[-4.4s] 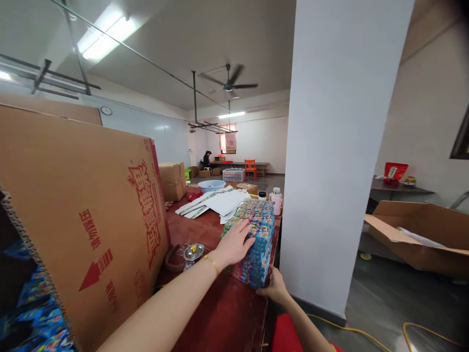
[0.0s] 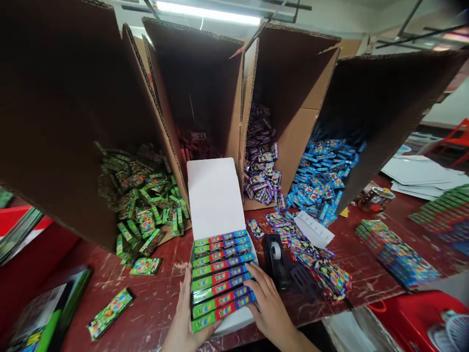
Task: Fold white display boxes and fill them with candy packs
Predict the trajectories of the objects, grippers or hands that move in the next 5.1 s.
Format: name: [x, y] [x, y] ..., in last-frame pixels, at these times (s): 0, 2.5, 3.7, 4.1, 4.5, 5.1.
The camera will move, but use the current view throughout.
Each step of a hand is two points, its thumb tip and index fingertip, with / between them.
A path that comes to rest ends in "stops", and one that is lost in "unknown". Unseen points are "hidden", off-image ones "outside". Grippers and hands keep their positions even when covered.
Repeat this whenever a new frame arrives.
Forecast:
large stack of multicolored candy packs: [223, 279] hidden [228, 254] [226, 256] [226, 255] [224, 252]
small stack of multicolored candy packs: [396, 254] [386, 241] hidden [228, 306] [238, 292] [234, 292]
single multicolored candy pack: hidden hidden hidden hidden [263, 301] [313, 265]
right hand: [257, 299]/[242, 284] [387, 234]/[392, 242] unknown

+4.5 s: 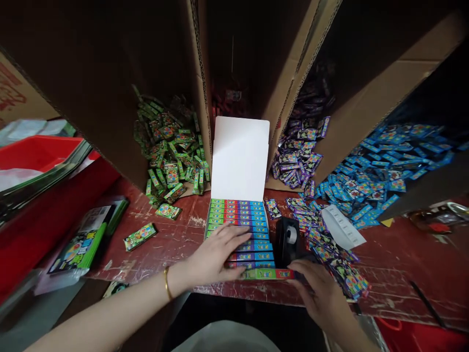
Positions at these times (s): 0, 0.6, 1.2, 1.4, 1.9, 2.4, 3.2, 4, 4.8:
small stack of multicolored candy packs: [245, 259] [240, 256] [241, 259] [242, 255] [241, 258] [235, 260] [235, 260] hidden hidden
single multicolored candy pack: [268, 275] [335, 263] [310, 231] [304, 224] [250, 202] [232, 219] hidden hidden hidden
white display box with green printed lid: [239, 210] [239, 210] [239, 210] [239, 210] [239, 210] [239, 210] [237, 210] [235, 235] [234, 270]
left hand: [242, 271]/[252, 236] [219, 262]/[253, 254] [235, 271]/[237, 229] [224, 277]/[238, 227] [222, 277]/[238, 229] [226, 275]/[225, 227] [209, 206]/[210, 198] [219, 271]/[228, 242] unknown
right hand: [296, 280]/[292, 269] [369, 288]/[375, 276] [321, 241]/[323, 236] [313, 237]/[316, 233] [262, 212]/[264, 205] [246, 221]/[240, 214] [264, 210]/[267, 202] [257, 274]/[247, 244] [273, 315]/[280, 252]

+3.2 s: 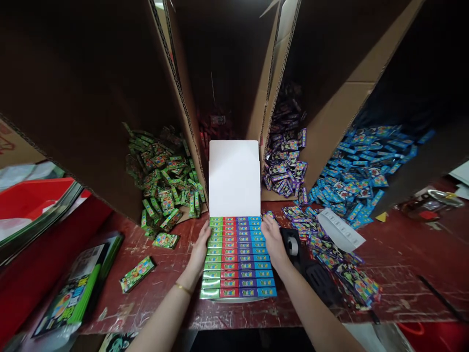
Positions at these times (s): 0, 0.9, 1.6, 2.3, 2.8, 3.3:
white display box with green printed lid: [236, 230] [238, 257] [239, 297] [236, 237] stops
left hand: [207, 229]/[208, 220] [226, 300]/[231, 265] unknown
right hand: [263, 226]/[265, 216] [266, 297]/[251, 265] [286, 343]/[282, 269] [308, 275]/[303, 275] unknown

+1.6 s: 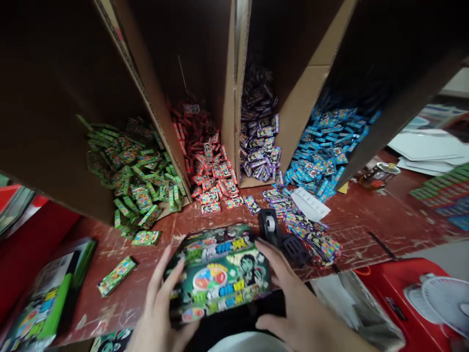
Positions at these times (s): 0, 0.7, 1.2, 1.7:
white display box with green printed lid: [218, 274] [213, 222] stops
right hand: [261, 302]/[256, 243] [282, 246]/[279, 248] unknown

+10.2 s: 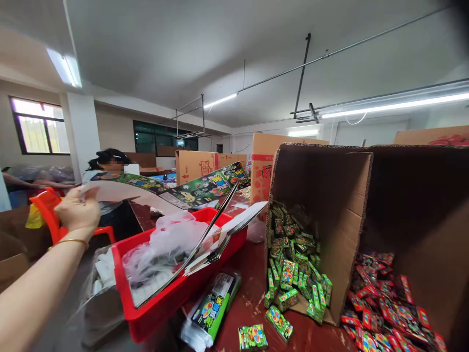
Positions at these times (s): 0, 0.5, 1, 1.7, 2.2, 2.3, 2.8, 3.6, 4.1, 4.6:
white display box with green printed lid: [172, 190] [183, 218] [220, 312] outside outside outside outside outside outside outside

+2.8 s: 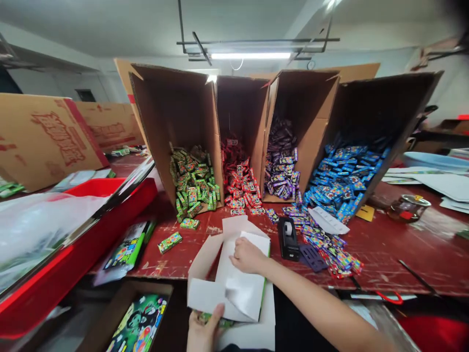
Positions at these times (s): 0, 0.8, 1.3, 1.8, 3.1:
white display box with green printed lid: [233, 279] [243, 278] [235, 280] [239, 279] [245, 275]
left hand: [223, 303]/[208, 300] [218, 290]/[217, 292] [211, 283]/[194, 277] [209, 281]/[202, 265] [232, 261]/[223, 263]
right hand: [230, 261]/[236, 266] [245, 242]/[251, 225] [248, 239]/[246, 231] [247, 254]/[238, 244] [266, 257]/[272, 243]

